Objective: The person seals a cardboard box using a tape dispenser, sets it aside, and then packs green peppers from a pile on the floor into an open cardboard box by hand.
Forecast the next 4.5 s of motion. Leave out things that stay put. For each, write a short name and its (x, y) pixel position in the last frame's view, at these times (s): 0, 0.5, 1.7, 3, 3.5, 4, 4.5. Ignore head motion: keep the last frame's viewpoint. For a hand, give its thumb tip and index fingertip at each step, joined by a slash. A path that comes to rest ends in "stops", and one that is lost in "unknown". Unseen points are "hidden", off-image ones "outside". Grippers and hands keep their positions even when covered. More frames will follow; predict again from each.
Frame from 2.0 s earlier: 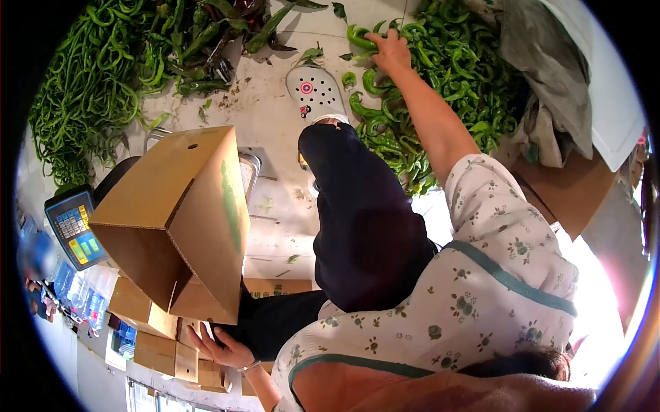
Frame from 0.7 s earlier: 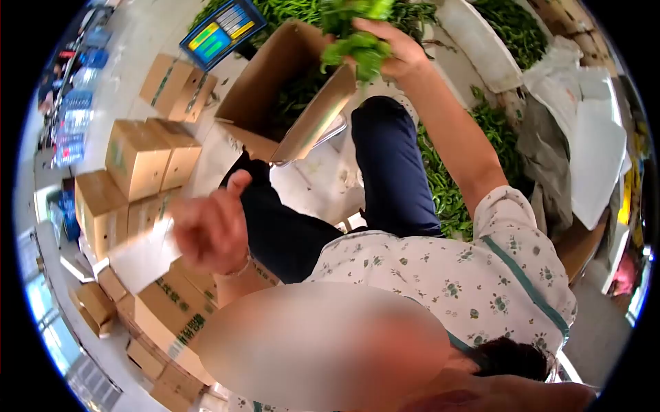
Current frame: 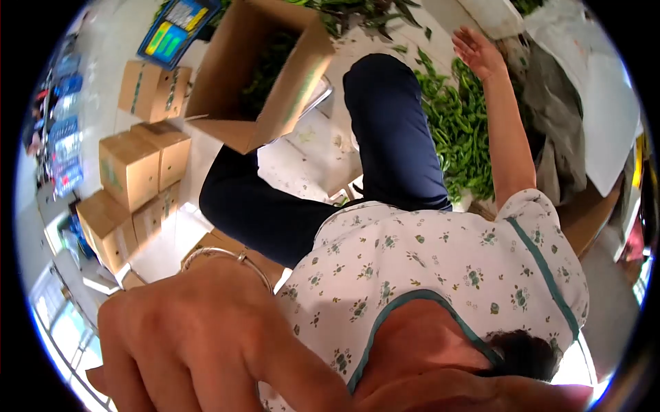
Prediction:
handful of green peppers: hidden hidden hidden hidden (445, 95) (448, 97) (508, 47)
left hand: outside outside (212, 143)/(185, 131) (209, 155)/(189, 142) (208, 152)/(187, 141) (205, 161)/(185, 151) (201, 168)/(180, 163)
right hand: (471, 30)/(461, 28) (442, 64)/(447, 64) (480, 18)/(487, 14) (443, 106)/(444, 89) (457, 104)/(454, 89) (464, 104)/(456, 88) (498, 49)/(492, 31)

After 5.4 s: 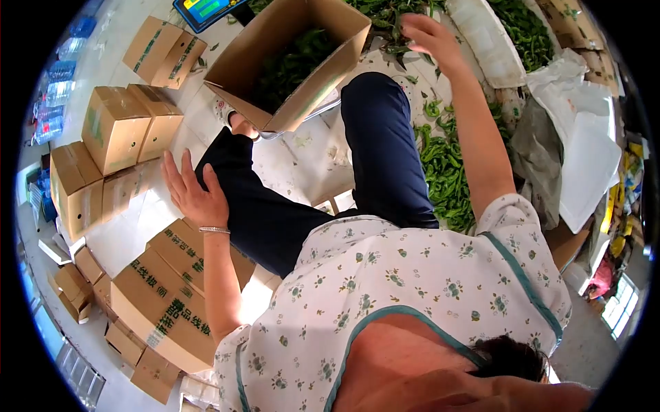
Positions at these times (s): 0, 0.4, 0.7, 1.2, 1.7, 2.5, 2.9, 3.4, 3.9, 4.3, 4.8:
curved light green pepper: hidden hidden hidden hidden (277, 85) (497, 127) (272, 47) hidden hidden hidden hidden
left hand: (206, 164)/(187, 150) (218, 102)/(216, 87) (264, 68)/(274, 66) (269, 82)/(269, 84) (275, 76)/(271, 74) (488, 110)/(487, 96) (276, 29)/(258, 18) (476, 98)/(488, 78) (470, 91)/(480, 72) (469, 93)/(479, 68) (446, 91)/(435, 55)
right hand: (411, 31)/(408, 19) (453, 165)/(456, 169) (437, 180)/(434, 176) (437, 183)/(435, 182) (434, 190)/(434, 186) (493, 167)/(482, 131) (462, 190)/(465, 187) (428, 181)/(422, 159) (432, 174)/(428, 156) (433, 168)/(430, 153) (495, 160)/(494, 144)

